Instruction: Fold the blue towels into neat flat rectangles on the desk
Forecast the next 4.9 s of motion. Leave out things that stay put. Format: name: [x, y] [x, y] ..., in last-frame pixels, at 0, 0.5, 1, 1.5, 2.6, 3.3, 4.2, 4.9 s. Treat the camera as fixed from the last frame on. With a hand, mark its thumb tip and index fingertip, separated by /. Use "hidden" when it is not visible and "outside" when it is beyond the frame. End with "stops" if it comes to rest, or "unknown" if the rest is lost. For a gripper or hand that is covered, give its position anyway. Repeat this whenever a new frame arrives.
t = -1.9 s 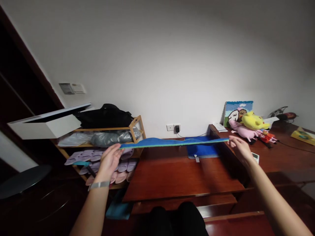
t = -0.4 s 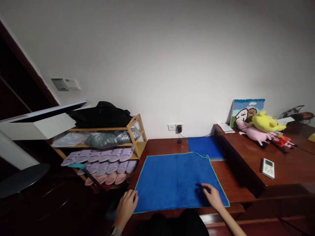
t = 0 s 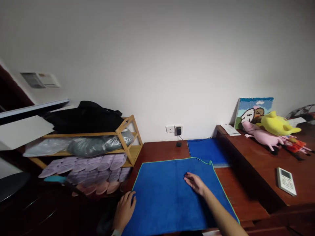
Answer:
left hand: [135, 196]/[137, 192] [135, 196]/[136, 192] [135, 197]/[136, 193] [135, 197]/[136, 193] [145, 186]/[147, 182] [154, 168]/[152, 162] [158, 181]/[156, 171] [173, 194]/[170, 182]
right hand: [189, 175]/[188, 173] [209, 153]/[208, 153] [204, 154]/[202, 154] [201, 163]/[204, 158] [203, 166]/[204, 159] [203, 165]/[204, 159] [193, 177]/[194, 168] [184, 191]/[186, 180]

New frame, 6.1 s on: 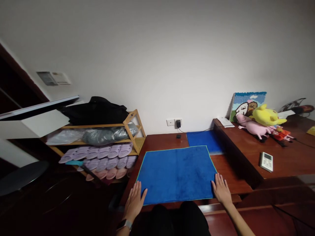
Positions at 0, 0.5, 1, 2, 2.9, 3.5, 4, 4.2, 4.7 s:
left hand: [146, 190]/[140, 181] [172, 199]/[170, 185] [150, 199]/[145, 188] [139, 203]/[141, 191] [159, 186]/[156, 176] [173, 179]/[172, 170] [146, 180]/[144, 172] [153, 176]/[152, 169] [169, 171]/[169, 164]
right hand: [211, 182]/[215, 175] [183, 198]/[184, 185] [203, 191]/[207, 181] [222, 196]/[218, 185] [196, 181]/[198, 172] [182, 176]/[184, 168] [208, 173]/[211, 167] [201, 171]/[202, 165] [185, 169]/[185, 162]

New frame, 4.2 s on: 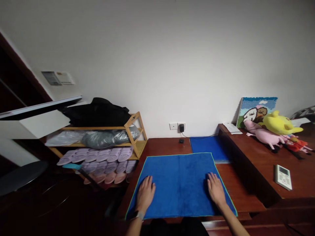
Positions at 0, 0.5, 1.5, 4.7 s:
blue towel with green trim: [180, 183] [180, 183] [180, 183] [158, 188]
left hand: [154, 184]/[154, 177] [171, 179]/[171, 171] [174, 164]/[174, 158] unknown
right hand: [207, 181]/[207, 175] [189, 178]/[189, 170] [181, 162]/[182, 156] [149, 161]/[146, 161]

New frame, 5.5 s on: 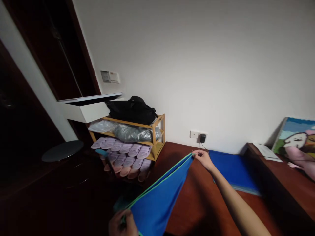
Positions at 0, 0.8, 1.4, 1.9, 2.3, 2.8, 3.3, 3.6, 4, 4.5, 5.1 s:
blue towel with green trim: [160, 200] [201, 203] [217, 212] [189, 204] [187, 203] [186, 196] stops
left hand: [127, 210]/[125, 212] [156, 168]/[149, 162] [169, 218]/[164, 213] [163, 212]/[158, 214] [158, 225]/[153, 231] [172, 198]/[174, 198] [197, 189]/[196, 180] [202, 183]/[202, 174] [192, 177]/[190, 169] [183, 170]/[182, 163] [195, 174]/[192, 166]
right hand: [193, 155]/[192, 154] [275, 174]/[266, 169] [288, 173]/[281, 168] [197, 168]/[193, 163] [202, 214]/[203, 200] [206, 222]/[206, 207] [203, 180]/[206, 174] [204, 181]/[205, 173] [204, 180]/[206, 173] [202, 176]/[204, 169] [202, 175]/[204, 168]

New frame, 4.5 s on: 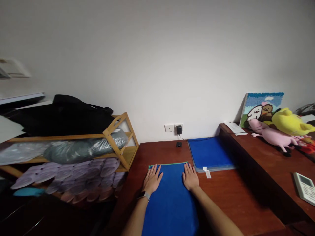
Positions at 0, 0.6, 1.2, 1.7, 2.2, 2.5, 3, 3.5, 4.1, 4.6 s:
left hand: [162, 173]/[160, 165] [176, 174]/[172, 165] [160, 171]/[156, 164] [181, 185]/[179, 174] [156, 183]/[152, 174] [176, 190]/[173, 177] [163, 197]/[159, 184] [159, 197]/[154, 186] [169, 211]/[166, 195] [155, 215]/[148, 200]
right hand: [183, 173]/[185, 164] [183, 172]/[184, 163] [183, 171]/[185, 163] [183, 181]/[185, 171] [183, 177]/[185, 168] [184, 187]/[186, 177] [184, 189]/[186, 178] [186, 200]/[187, 186] [186, 200]/[188, 187] [189, 209]/[190, 194]

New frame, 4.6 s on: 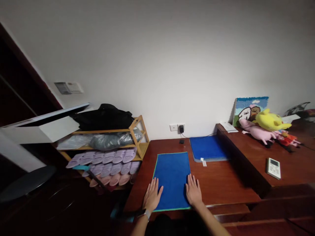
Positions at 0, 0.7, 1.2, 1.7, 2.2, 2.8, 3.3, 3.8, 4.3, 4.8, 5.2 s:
left hand: [162, 187]/[157, 179] [181, 191]/[179, 180] unknown
right hand: [186, 184]/[188, 175] [187, 189]/[188, 179] [187, 184]/[188, 176] [187, 195]/[188, 184] [187, 194]/[188, 184] [185, 192]/[187, 182] [184, 193]/[187, 183] [185, 192]/[187, 182] [184, 194]/[187, 183] [183, 181]/[186, 172] [183, 182]/[186, 174]

